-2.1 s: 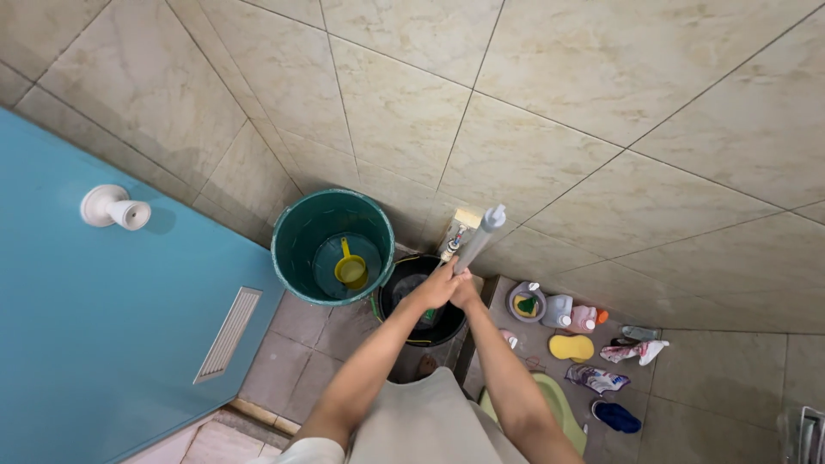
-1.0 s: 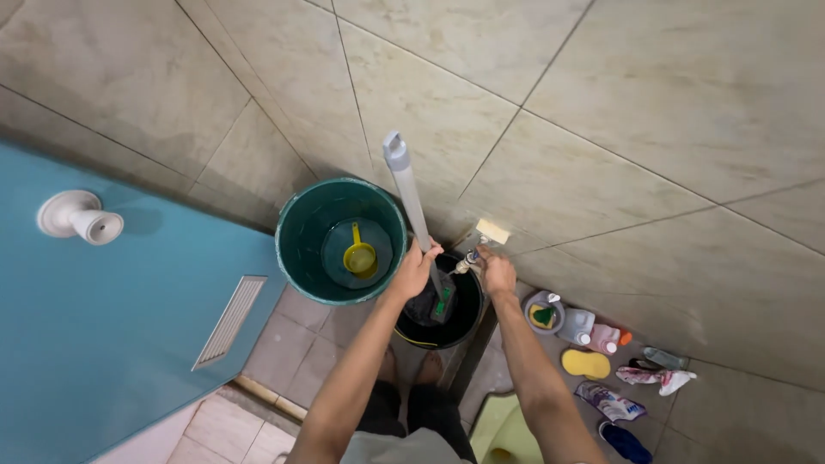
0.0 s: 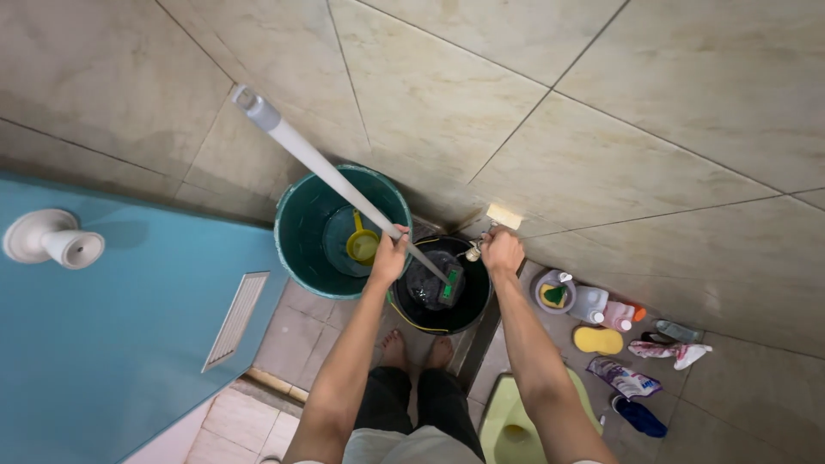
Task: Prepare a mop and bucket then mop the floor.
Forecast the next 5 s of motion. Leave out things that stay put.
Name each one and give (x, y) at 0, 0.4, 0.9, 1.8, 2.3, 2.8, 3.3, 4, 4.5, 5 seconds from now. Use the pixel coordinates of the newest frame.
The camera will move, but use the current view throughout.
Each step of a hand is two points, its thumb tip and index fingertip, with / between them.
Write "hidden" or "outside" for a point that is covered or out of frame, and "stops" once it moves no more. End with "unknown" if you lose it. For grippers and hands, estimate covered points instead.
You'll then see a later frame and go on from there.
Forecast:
gray string mop with long handle: (379, 219) (413, 245) (478, 298) (474, 310) (444, 301) (435, 286) (431, 281) (360, 271) (351, 323) (297, 399)
metal faucet handle: (487, 244) (430, 295) stops
left hand: (406, 235)/(404, 229) (427, 263)/(426, 252) (442, 326)/(453, 304) (460, 368)/(461, 337) (432, 327)/(436, 311) (408, 315)/(399, 279) (421, 302)/(417, 288) (394, 283)/(386, 303) (395, 303)/(393, 330) (332, 363)/(341, 395)
right hand: (484, 234)/(490, 234) (448, 276)/(447, 250) (453, 291)/(452, 283) (440, 317)/(432, 303) (418, 306)/(418, 295) (402, 299)/(417, 302) (375, 318)/(403, 339) (462, 302)/(459, 291) (460, 317)/(421, 329) (496, 313)/(473, 288)

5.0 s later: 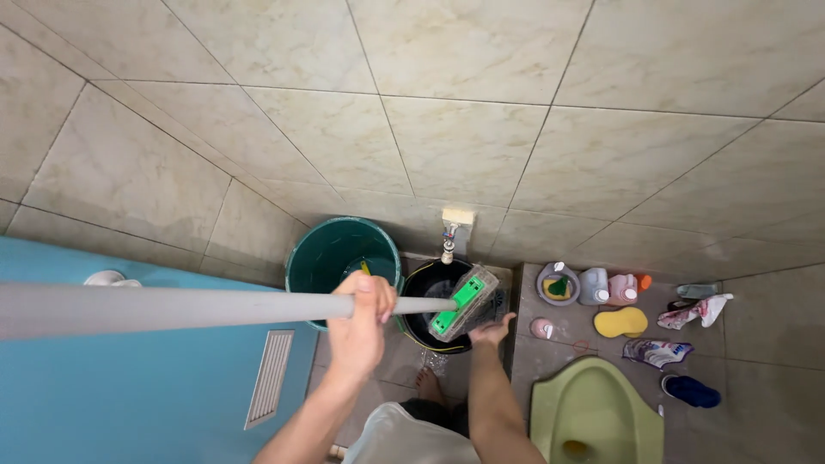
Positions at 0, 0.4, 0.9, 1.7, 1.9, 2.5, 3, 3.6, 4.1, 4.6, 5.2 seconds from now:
gray string mop with long handle: (342, 305) (359, 296) (329, 247) (312, 238) (308, 242) (329, 236) (325, 225) (322, 228) (311, 260) (305, 270) (298, 233)
left hand: (365, 277)/(373, 309) (309, 253)/(315, 295) (330, 227)/(314, 257) (309, 213)/(301, 234) (299, 210)/(295, 228) (325, 208)/(315, 213) (480, 364)/(448, 295) (479, 336)/(465, 276) (457, 336)/(458, 322) (453, 338)/(464, 311) (445, 319)/(458, 302)
right hand: (517, 309)/(494, 290) (530, 276)/(502, 266) (535, 284)/(517, 265) (543, 301)/(528, 290) (537, 292)/(522, 281) (521, 291)/(505, 279) (516, 292)/(494, 283) (512, 294)/(497, 283) (509, 299)/(498, 283) (504, 295)/(488, 281) (496, 288)/(454, 319)

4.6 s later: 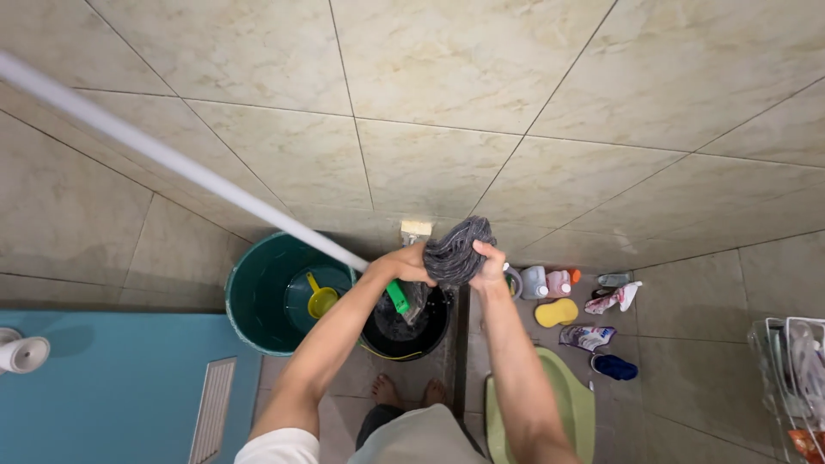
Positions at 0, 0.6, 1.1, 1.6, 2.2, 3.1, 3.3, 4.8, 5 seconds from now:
gray string mop with long handle: (284, 222) (279, 179) (269, 192) (265, 220) (273, 215) (282, 202) (280, 197) stops
left hand: (434, 284)/(443, 259) (428, 265)/(440, 248) (409, 264)/(424, 252) (411, 276)/(418, 264) (426, 276)/(437, 261) (443, 272)/(453, 256) (442, 270)/(450, 252) (431, 289)/(449, 264) (434, 293)/(453, 267)
right hand: (481, 241)/(466, 230) (477, 232)/(438, 262) (434, 307)/(426, 286) (445, 283)/(449, 262) (499, 264)/(482, 253) (430, 280)/(433, 260) (442, 287)/(439, 267) (479, 250)/(461, 244) (473, 264)/(459, 233)

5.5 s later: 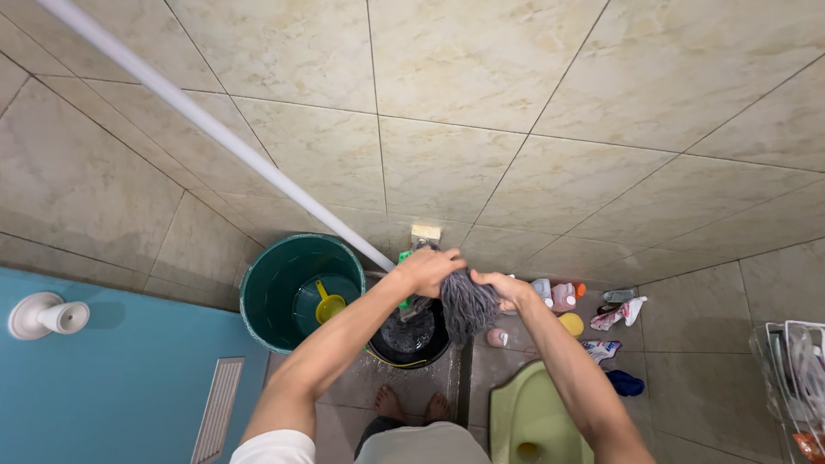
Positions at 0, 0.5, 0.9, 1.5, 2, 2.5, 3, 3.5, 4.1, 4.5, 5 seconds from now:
gray string mop with long handle: (303, 196) (306, 202) (306, 210) (303, 215) (301, 215) (309, 215) (326, 220) (328, 209) (307, 215) (300, 213) (287, 223)
left hand: (450, 290)/(462, 268) (444, 296)/(484, 254) (448, 307)/(462, 288) (454, 303)/(463, 293) (459, 298)/(464, 286) (466, 295)/(468, 283) (466, 282)/(464, 272) (465, 292)/(465, 278) (446, 307)/(455, 291) (428, 296)/(441, 283) (419, 301)/(425, 291)
right hand: (470, 271)/(456, 287) (461, 307)/(464, 294) (478, 304)/(488, 286) (509, 278)/(495, 260) (458, 328)/(450, 305) (438, 290)/(446, 273) (449, 281)/(453, 263) (447, 308)/(450, 292) (477, 276)/(460, 289) (442, 320)/(436, 300) (435, 317)/(448, 314)

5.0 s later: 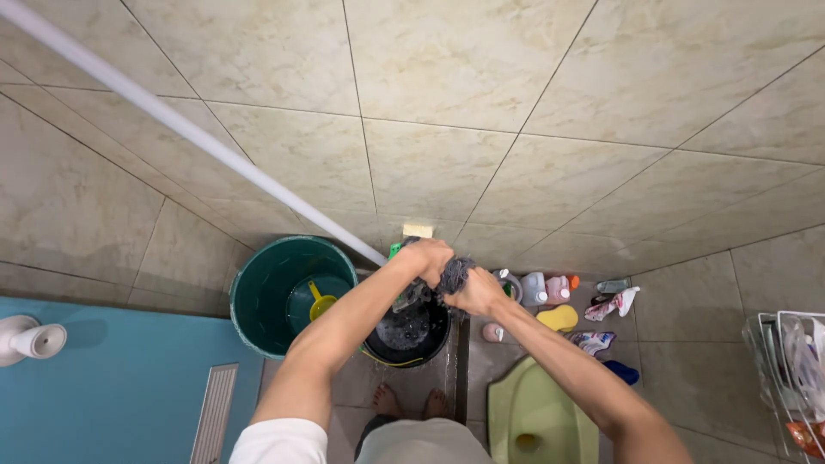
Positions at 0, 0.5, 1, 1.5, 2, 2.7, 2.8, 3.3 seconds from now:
gray string mop with long handle: (299, 205) (306, 200) (328, 178) (334, 186) (381, 189) (412, 188) (403, 191) (354, 197)
left hand: (430, 283)/(436, 273) (439, 287)/(456, 266) (370, 225)/(350, 214) (358, 187)/(365, 201) (426, 213)/(427, 235) (432, 224)/(428, 247) (423, 229)/(417, 253) (343, 246)/(332, 271)
right hand: (447, 297)/(460, 294) (449, 295)/(450, 283) (474, 282)/(472, 269) (467, 282)/(469, 270) (458, 293)/(490, 267) (442, 304)/(456, 281) (435, 307)/(450, 285) (367, 326)/(386, 308)

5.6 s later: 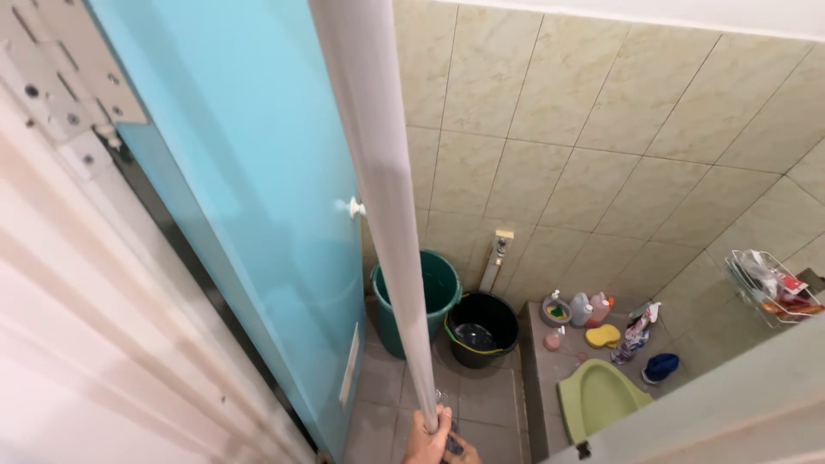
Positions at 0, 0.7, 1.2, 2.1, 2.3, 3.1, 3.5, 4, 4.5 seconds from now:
gray string mop with long handle: (419, 367) (417, 361) (412, 381) outside outside outside outside outside outside
left hand: (449, 409)/(441, 427) (445, 404)/(433, 426) (473, 446)/(455, 457) outside outside outside outside outside outside
right hand: (428, 457)/(437, 436) (434, 454)/(436, 432) outside/(452, 445) outside outside outside outside outside outside

